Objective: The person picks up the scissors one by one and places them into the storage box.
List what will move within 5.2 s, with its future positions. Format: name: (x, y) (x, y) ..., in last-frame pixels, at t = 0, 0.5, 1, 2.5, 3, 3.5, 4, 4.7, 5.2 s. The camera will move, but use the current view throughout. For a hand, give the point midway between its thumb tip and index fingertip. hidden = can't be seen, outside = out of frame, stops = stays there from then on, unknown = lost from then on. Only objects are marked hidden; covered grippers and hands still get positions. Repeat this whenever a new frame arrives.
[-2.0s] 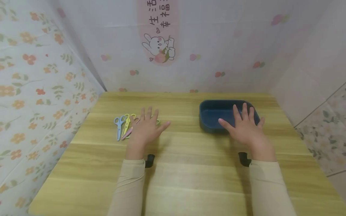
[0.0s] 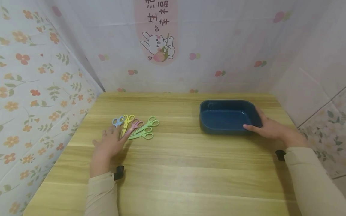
light blue scissors: (118, 123) (118, 123) (118, 125) (110, 133) (108, 131) (107, 134) (107, 129) (106, 129) (101, 120)
left hand: (127, 126) (121, 132) (117, 135) (109, 136) (103, 127) (100, 133) (101, 140) (99, 141) (95, 122)

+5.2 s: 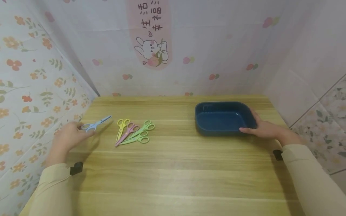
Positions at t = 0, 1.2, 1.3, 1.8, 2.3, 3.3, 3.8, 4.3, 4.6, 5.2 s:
light blue scissors: (95, 125) (159, 92) (166, 91) (197, 96) (210, 107) (208, 117) (209, 121) stops
left hand: (89, 127) (154, 94) (161, 93) (193, 98) (206, 110) (204, 119) (205, 118) (196, 110) (181, 106) (140, 105)

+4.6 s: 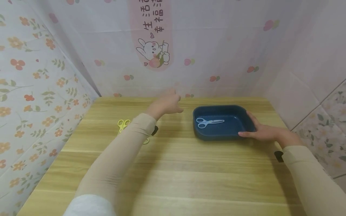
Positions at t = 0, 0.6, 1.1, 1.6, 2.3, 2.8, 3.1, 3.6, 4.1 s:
yellow scissors: (122, 125) (122, 125) (122, 125) (117, 129) (110, 124) (111, 125) (110, 125) (114, 119) (118, 113)
left hand: (182, 108) (141, 106) (126, 118) (120, 124) (103, 126) (106, 134) (105, 134) (109, 123) (113, 120)

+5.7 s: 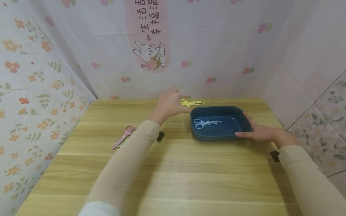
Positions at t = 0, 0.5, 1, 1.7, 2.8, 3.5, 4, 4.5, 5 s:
yellow scissors: (190, 103) (206, 112) (212, 121) (212, 127) (210, 132) stops
left hand: (186, 110) (202, 117) (208, 126) (209, 130) (204, 127) (180, 114) (158, 112) (138, 117) (130, 126)

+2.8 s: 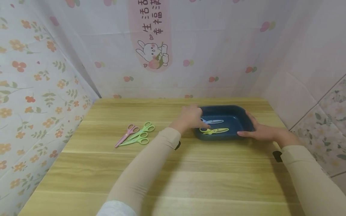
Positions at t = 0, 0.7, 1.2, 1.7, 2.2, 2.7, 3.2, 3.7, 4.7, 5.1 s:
pink scissors: (128, 134) (128, 134) (128, 134) (128, 134) (128, 134) (126, 134) (121, 132) (118, 130) stops
left hand: (206, 126) (182, 113) (160, 111) (141, 116) (132, 125) (130, 129) (122, 126) (111, 131) (115, 134) (112, 132)

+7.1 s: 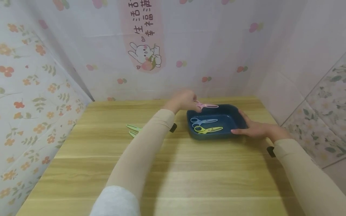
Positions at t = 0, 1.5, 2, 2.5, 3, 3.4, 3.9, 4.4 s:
pink scissors: (205, 106) (216, 119) (213, 118) stops
light green scissors: (134, 128) (134, 128) (134, 128) (134, 128) (134, 128) (134, 128) (144, 130) (151, 124)
left hand: (200, 109) (210, 116) (192, 103) (167, 104) (148, 119) (143, 127) (145, 129) (150, 124)

